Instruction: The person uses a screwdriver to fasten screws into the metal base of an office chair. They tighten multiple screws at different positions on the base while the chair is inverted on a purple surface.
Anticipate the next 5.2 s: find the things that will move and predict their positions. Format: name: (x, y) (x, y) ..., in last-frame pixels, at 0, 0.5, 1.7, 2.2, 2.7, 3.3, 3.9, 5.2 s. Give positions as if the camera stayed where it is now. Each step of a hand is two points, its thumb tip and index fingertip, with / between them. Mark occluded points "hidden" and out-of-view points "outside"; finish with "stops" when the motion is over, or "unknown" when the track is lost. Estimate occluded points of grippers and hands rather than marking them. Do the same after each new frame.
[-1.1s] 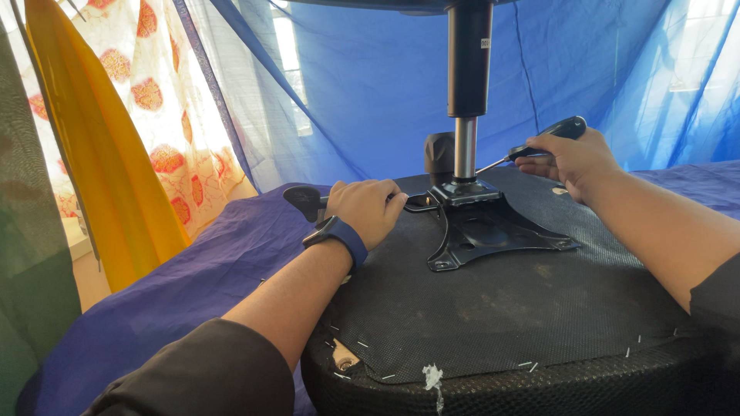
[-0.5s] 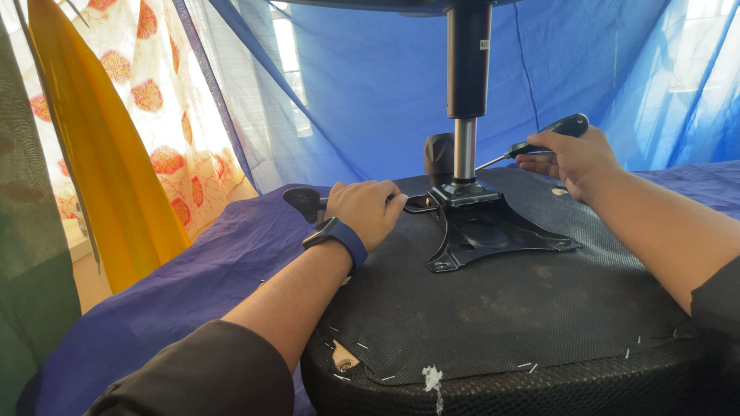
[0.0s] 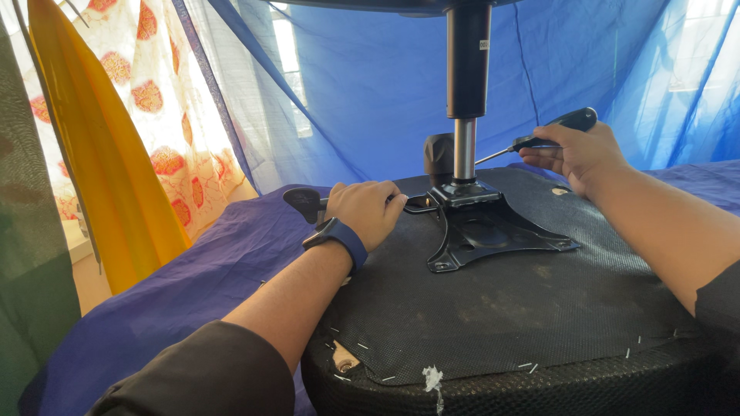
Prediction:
black-handled screwdriver: (539, 136) (548, 127) (573, 111) (581, 108) (591, 101) (604, 89) (583, 60) (519, 111)
brass screw: hidden (477, 154) (483, 146) (485, 138) (491, 135) (503, 120) (474, 101) (434, 278)
right hand: (540, 127)/(546, 131) (555, 116)/(556, 121) (600, 90)/(594, 99) (614, 84)/(607, 94) (631, 78)/(620, 91) (653, 64)/(639, 78) (635, 37)/(614, 56) (553, 75)/(537, 95)

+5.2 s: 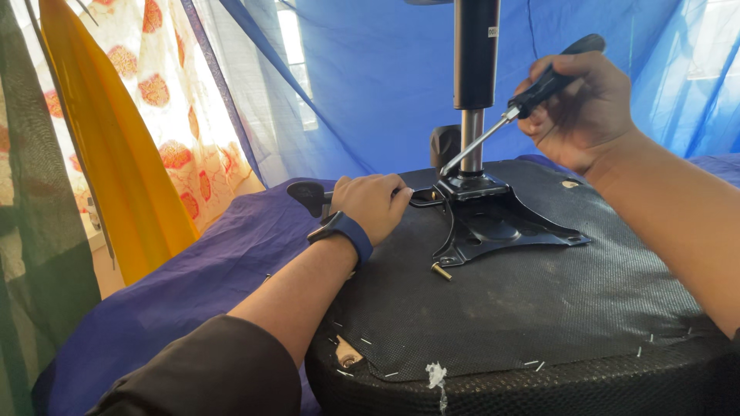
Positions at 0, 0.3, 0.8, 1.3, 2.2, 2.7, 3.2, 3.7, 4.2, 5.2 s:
black-handled screwdriver: (526, 102) (490, 148) (475, 173) (479, 161) (479, 138) (468, 138) (455, 139) (436, 127) (395, 121) (437, 129)
brass screw: (441, 272) (441, 272) (441, 272) (431, 268) (407, 242) (392, 236) (376, 233) (360, 215) (317, 216) hidden
left hand: (406, 190)/(401, 194) (404, 193)/(401, 192) (389, 205)/(390, 205) (391, 233)/(392, 233) (391, 234)/(392, 233) (394, 233)/(393, 233) (392, 235)/(392, 234) (391, 236)/(391, 235) (390, 234)/(389, 234) (406, 239)/(407, 232)
right hand: (562, 64)/(545, 85) (512, 109)/(494, 116) (488, 138)/(472, 143) (500, 124)/(479, 130) (509, 95)/(488, 106) (497, 99)/(480, 109) (483, 101)/(467, 109) (460, 91)/(452, 108) (417, 90)/(412, 105) (464, 97)/(453, 111)

